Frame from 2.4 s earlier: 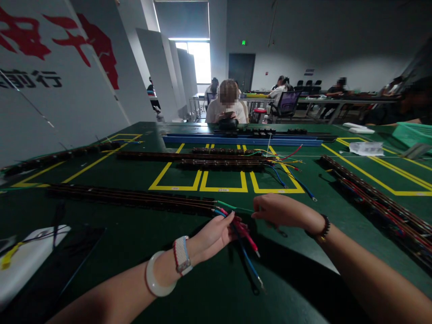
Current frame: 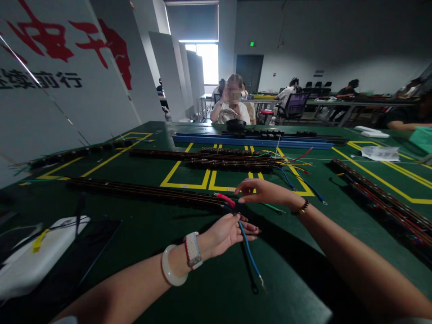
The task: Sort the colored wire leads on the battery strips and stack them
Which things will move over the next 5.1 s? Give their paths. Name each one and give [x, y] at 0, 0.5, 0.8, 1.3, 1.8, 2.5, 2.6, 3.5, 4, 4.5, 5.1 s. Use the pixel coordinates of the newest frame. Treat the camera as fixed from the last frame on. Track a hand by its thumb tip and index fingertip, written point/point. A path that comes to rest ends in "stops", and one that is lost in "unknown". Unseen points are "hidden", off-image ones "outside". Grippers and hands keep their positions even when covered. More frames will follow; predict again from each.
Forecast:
left hand: [242, 214]/[246, 219] [239, 215]/[236, 227] [238, 213]/[238, 226] [238, 214]/[244, 217] [241, 212]/[245, 221] [240, 206]/[246, 214] [241, 206]/[247, 214] [246, 212]/[253, 213] [246, 210]/[250, 213] stops
right hand: [240, 204]/[235, 196] [251, 202]/[250, 203] [251, 202]/[251, 202] [243, 200]/[231, 206] [255, 216]/[245, 190] [243, 226]/[252, 230] [243, 227]/[249, 234] [249, 224]/[246, 219] [251, 224]/[245, 217] [253, 230]/[258, 215] [268, 203]/[264, 195]

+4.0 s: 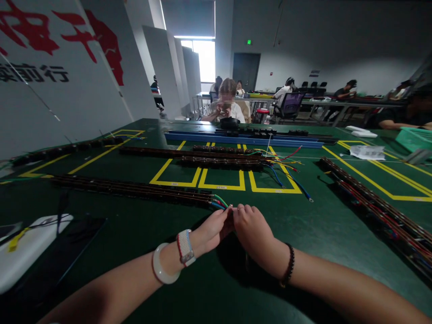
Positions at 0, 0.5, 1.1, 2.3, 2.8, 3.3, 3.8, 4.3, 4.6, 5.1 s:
left hand: [233, 207]/[237, 210] [233, 207]/[236, 211] [232, 206]/[236, 211] [229, 208]/[239, 211] [229, 209]/[235, 213] [231, 210]/[232, 209] [229, 210]/[224, 223] [230, 209]/[231, 223] [229, 213]/[226, 225] [229, 211]/[231, 218]
right hand: [238, 221]/[233, 214] [238, 227]/[244, 213] [256, 200]/[253, 193] [238, 209]/[232, 207] [200, 185]/[204, 188] [239, 198]/[238, 193] [242, 197]/[240, 198] [241, 191]/[236, 188] [227, 197]/[216, 203] [243, 221]/[239, 195]

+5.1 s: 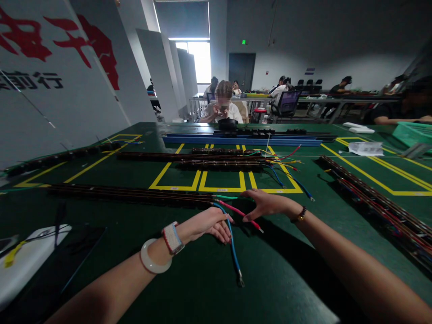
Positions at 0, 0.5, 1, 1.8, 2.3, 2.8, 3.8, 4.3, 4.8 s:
left hand: [231, 214]/[234, 221] [231, 207]/[232, 221] [229, 205]/[231, 215] [234, 210]/[236, 214] [232, 209]/[237, 214] [231, 209]/[234, 216] [231, 211]/[236, 213] [231, 211]/[237, 214] [227, 206]/[229, 217]
right hand: [245, 223]/[240, 197] [234, 234]/[246, 231] [230, 223]/[233, 227] [234, 227]/[243, 228] [248, 210]/[258, 214] [248, 192]/[252, 192] [224, 195]/[228, 198] [201, 195]/[211, 196] [240, 202]/[241, 202]

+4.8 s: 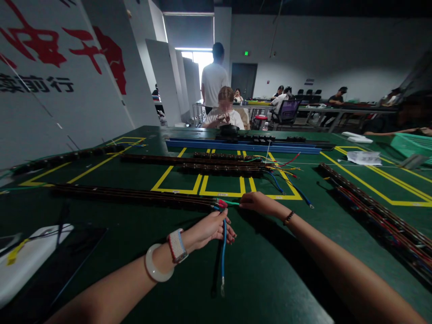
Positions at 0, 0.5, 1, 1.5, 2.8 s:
left hand: [227, 210]/[229, 221] [228, 215]/[223, 229] [227, 215]/[232, 221] [227, 214]/[232, 222] [225, 212]/[224, 217]
right hand: [240, 207]/[241, 208] [240, 207]/[241, 207] [230, 200]/[220, 208] [242, 218]/[231, 196] [243, 213]/[240, 205]

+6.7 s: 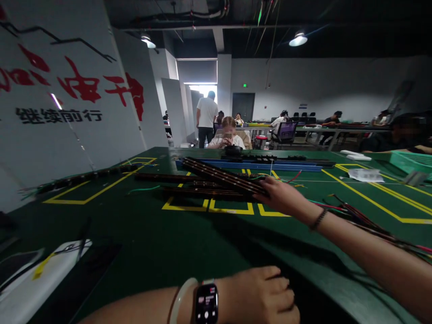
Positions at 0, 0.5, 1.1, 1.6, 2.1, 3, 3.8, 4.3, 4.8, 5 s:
battery strip with red, yellow and blue leads: [226, 177] [193, 214] [181, 218] [185, 220] [176, 219] [169, 217] stops
right hand: [255, 195]/[259, 189] [172, 220]/[186, 214] [228, 217]/[227, 205] [271, 239]/[275, 237] [257, 243]/[259, 242] [251, 231]/[255, 247] [251, 235]/[255, 259] [250, 240]/[253, 242] [253, 241]/[245, 235] [256, 240]/[252, 236]

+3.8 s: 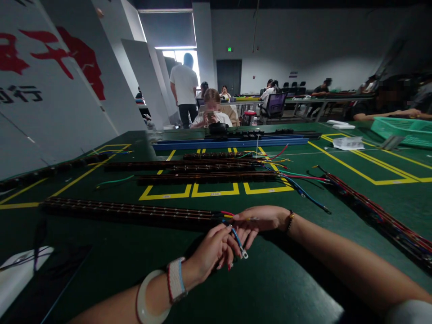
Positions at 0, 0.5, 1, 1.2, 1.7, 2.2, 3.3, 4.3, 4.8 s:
left hand: [233, 225]/[236, 237] [235, 226]/[239, 224] [238, 219]/[244, 217] [238, 219]/[243, 219] [238, 220]/[243, 222] [234, 215]/[244, 219] [239, 220]/[243, 223] [240, 215]/[248, 227] [240, 218]/[247, 226]
right hand: [232, 220]/[237, 242] [231, 224]/[236, 225] [236, 224]/[229, 218] [240, 222]/[236, 218] [242, 229]/[240, 229] [238, 218]/[246, 229] [248, 233]/[242, 227] [241, 230]/[254, 238] [241, 212]/[253, 219]

